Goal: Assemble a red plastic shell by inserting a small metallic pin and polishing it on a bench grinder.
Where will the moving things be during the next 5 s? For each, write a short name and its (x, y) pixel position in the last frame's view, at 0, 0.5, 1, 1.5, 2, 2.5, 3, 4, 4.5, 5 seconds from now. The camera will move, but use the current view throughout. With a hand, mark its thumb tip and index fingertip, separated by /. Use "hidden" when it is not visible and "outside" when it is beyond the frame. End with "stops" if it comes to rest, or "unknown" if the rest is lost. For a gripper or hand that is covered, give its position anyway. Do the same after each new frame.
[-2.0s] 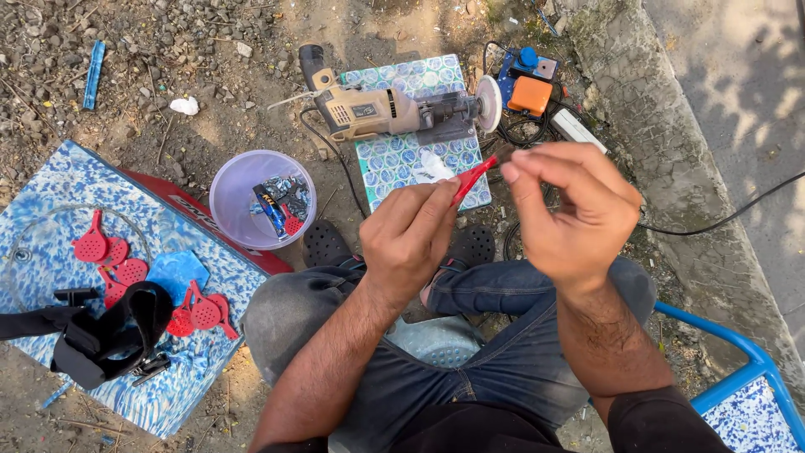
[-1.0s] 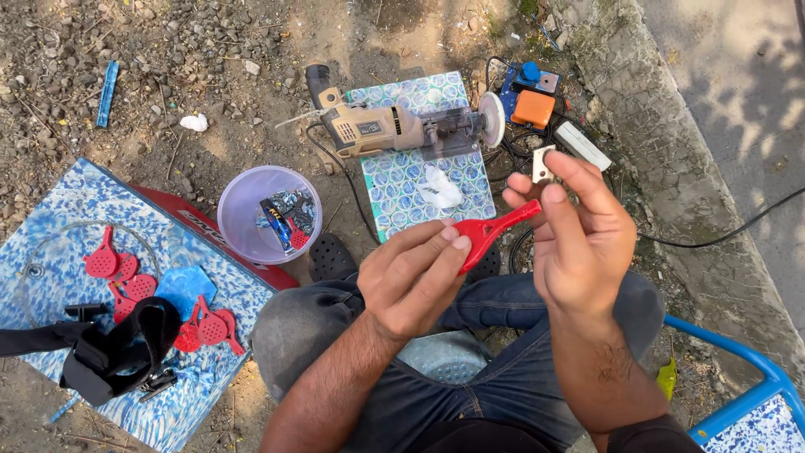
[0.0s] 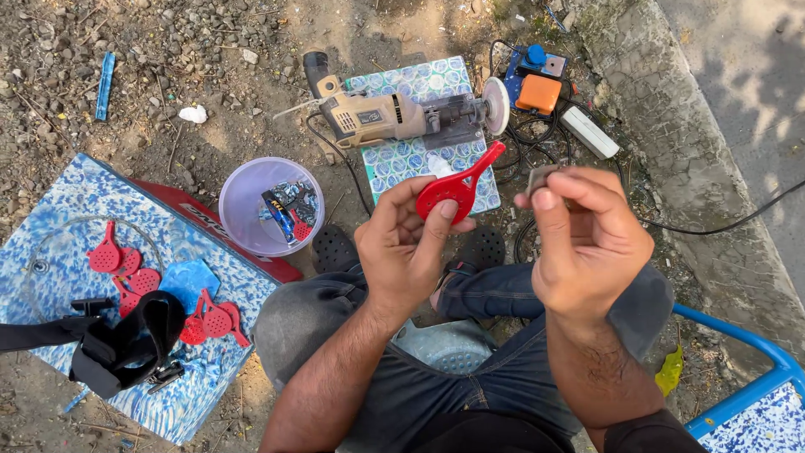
red plastic paddle-shaped piece: (458, 189) (450, 189) (455, 199) (447, 200) stops
small metal scraper blade: (541, 180) (472, 203) (474, 205) (483, 206) (464, 210) (464, 221) (461, 220) (469, 206) stops
left hand: (449, 207)/(436, 182) (446, 209)/(423, 206) (447, 209)/(424, 212) (447, 210)/(419, 213) (449, 212)/(421, 216) (449, 215)/(422, 219) (447, 216)/(418, 223) (445, 213)/(417, 220) (451, 211)/(421, 221) (452, 211)/(424, 220)
right hand: (547, 196)/(556, 183) (479, 219)/(490, 205) (479, 220)/(491, 211) (491, 219)/(503, 189) (476, 226)/(484, 202) (474, 229)/(487, 215) (470, 229)/(486, 219) (478, 217)/(495, 201) (474, 211)/(488, 214) (474, 220)/(490, 215)

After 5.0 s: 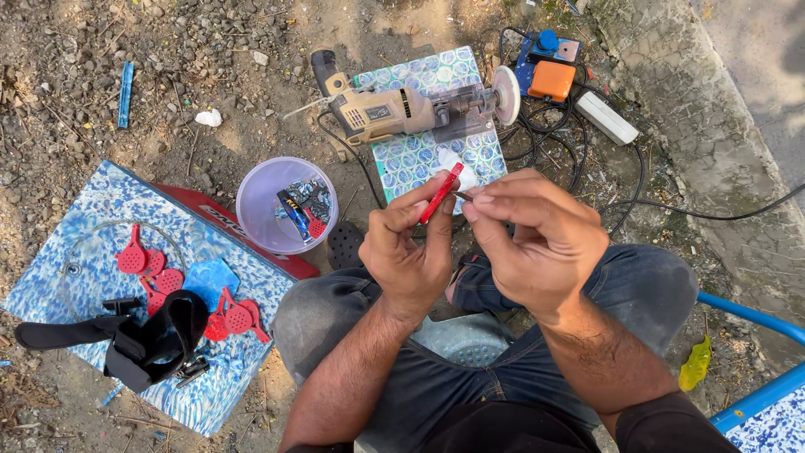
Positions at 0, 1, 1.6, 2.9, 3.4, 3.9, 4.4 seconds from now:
red plastic paddle-shaped piece: (440, 194) (445, 190) (452, 186) (461, 180) (464, 184) (465, 170) (471, 171)
small metal scraper blade: (463, 195) (465, 191) (500, 166) (536, 142) (523, 128) (531, 148) (523, 118)
left hand: (448, 200)/(420, 210) (450, 209)/(423, 204) (450, 205)/(430, 187) (452, 196)/(439, 187) (455, 202)/(448, 191) (452, 190)/(441, 181) (451, 199)/(452, 180)
right hand: (469, 208)/(483, 203) (471, 203)/(490, 205) (497, 173)/(509, 175) (547, 151)/(543, 131) (496, 169)/(534, 107) (532, 165)/(552, 142) (521, 132)/(533, 120)

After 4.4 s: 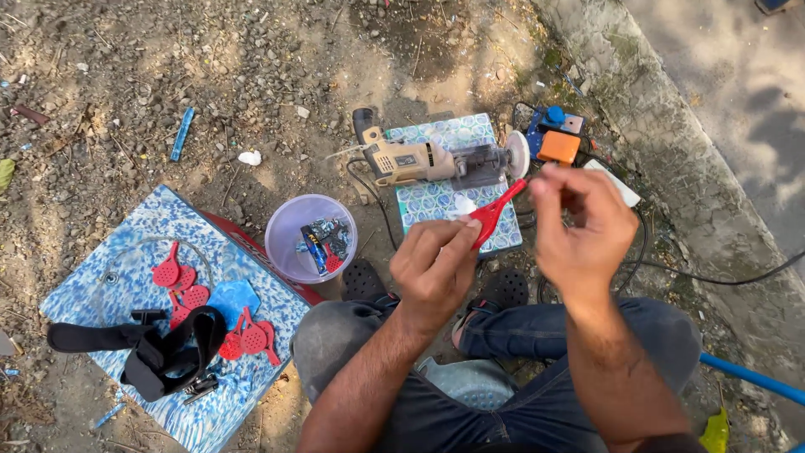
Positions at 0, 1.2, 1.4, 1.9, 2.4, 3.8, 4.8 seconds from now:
red plastic paddle-shaped piece: (491, 214) (479, 214) (480, 216) (485, 220) (489, 225) (505, 238) (471, 208)
small metal scraper blade: (535, 174) (506, 211) (499, 193) (542, 194) (519, 192) (548, 196) (545, 192)
left hand: (471, 238)/(474, 220) (470, 230)/(467, 214) (473, 232)/(468, 213) (469, 232)/(468, 217) (472, 239)/(472, 222) (481, 262)/(493, 246) (463, 225)/(450, 193)
right hand: (534, 185)/(544, 176) (512, 213)/(530, 198) (507, 197)/(516, 187) (549, 199)/(559, 192) (524, 203)/(532, 194) (548, 193)/(549, 182) (547, 202)/(557, 185)

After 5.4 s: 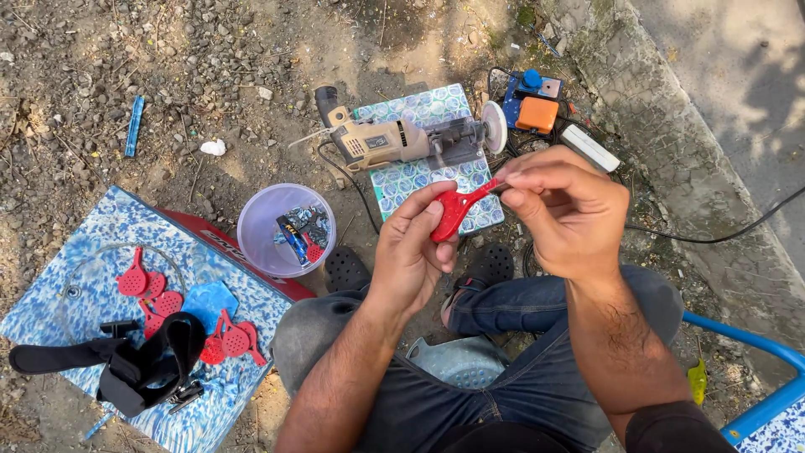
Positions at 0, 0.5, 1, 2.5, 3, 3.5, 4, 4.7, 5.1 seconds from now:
red plastic paddle-shaped piece: (458, 208) (438, 219) (430, 225) (451, 221) (459, 234) (448, 226) (448, 219) (437, 227) (443, 234)
small metal scraper blade: (501, 186) (462, 204) (461, 215) (483, 211) (480, 207) (498, 197) (478, 186) (467, 208) (449, 219)
left hand: (435, 206)/(449, 185) (434, 204)/(442, 199) (456, 227)/(448, 215) (453, 232)/(435, 227) (462, 239)/(441, 239) (454, 229)/(435, 232) (448, 223)/(433, 232) (444, 224)/(417, 237) (447, 229)/(427, 244)
right hand: (513, 181)/(518, 170) (476, 206)/(474, 193) (477, 215)/(474, 204) (495, 211)/(493, 197) (495, 212)/(493, 200) (510, 202)/(514, 197) (484, 198)/(492, 193) (474, 214)/(490, 212) (469, 215)/(484, 212)

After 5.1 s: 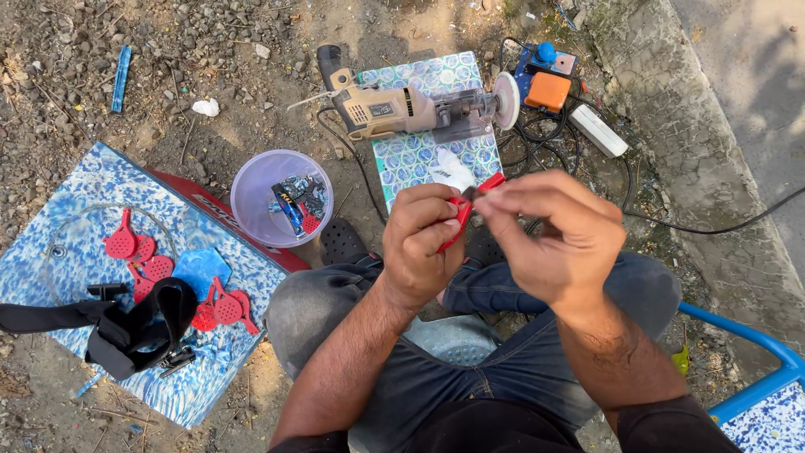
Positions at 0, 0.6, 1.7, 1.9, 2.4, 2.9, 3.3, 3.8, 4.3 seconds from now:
red plastic paddle-shaped piece: (463, 210) (467, 210) (473, 223) (471, 226) (469, 233) (461, 229) (458, 230) (461, 232) (456, 236)
small metal scraper blade: (472, 194) (491, 195) (519, 197) (506, 195) (505, 208) (495, 210) (488, 202) (500, 218) (477, 206)
left hand: (465, 205)/(447, 220) (470, 225)/(464, 230) (487, 229)/(483, 201) (484, 226)/(484, 204) (481, 231)/(479, 212) (472, 225)/(473, 210) (466, 230)/(474, 215) (455, 226)/(484, 220) (436, 221)/(477, 230)
right hand: (493, 191)/(512, 189) (510, 192)/(530, 187) (531, 196)/(559, 173) (519, 204)/(551, 188) (521, 208)/(558, 183) (510, 212)/(552, 196) (504, 209)/(548, 192) (507, 212)/(551, 189) (491, 210)/(539, 186)

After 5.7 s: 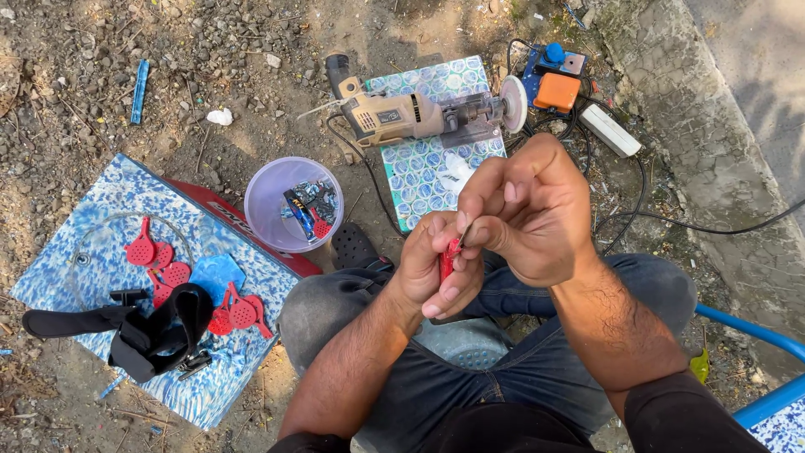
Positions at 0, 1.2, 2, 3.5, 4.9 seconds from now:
red plastic paddle-shaped piece: (449, 258) (443, 255) (440, 229) (467, 191) (482, 188)
small metal scraper blade: (464, 234) (453, 245) (489, 170) (500, 131) (546, 129)
left hand: (431, 216)/(459, 256) (429, 215)/(451, 257) (406, 199)/(446, 220) (482, 195)/(463, 179) (491, 207)/(477, 166)
right hand: (479, 225)/(519, 186) (471, 230)/(519, 197) (499, 176)/(551, 145) (487, 172)/(503, 120) (516, 163)/(551, 109)

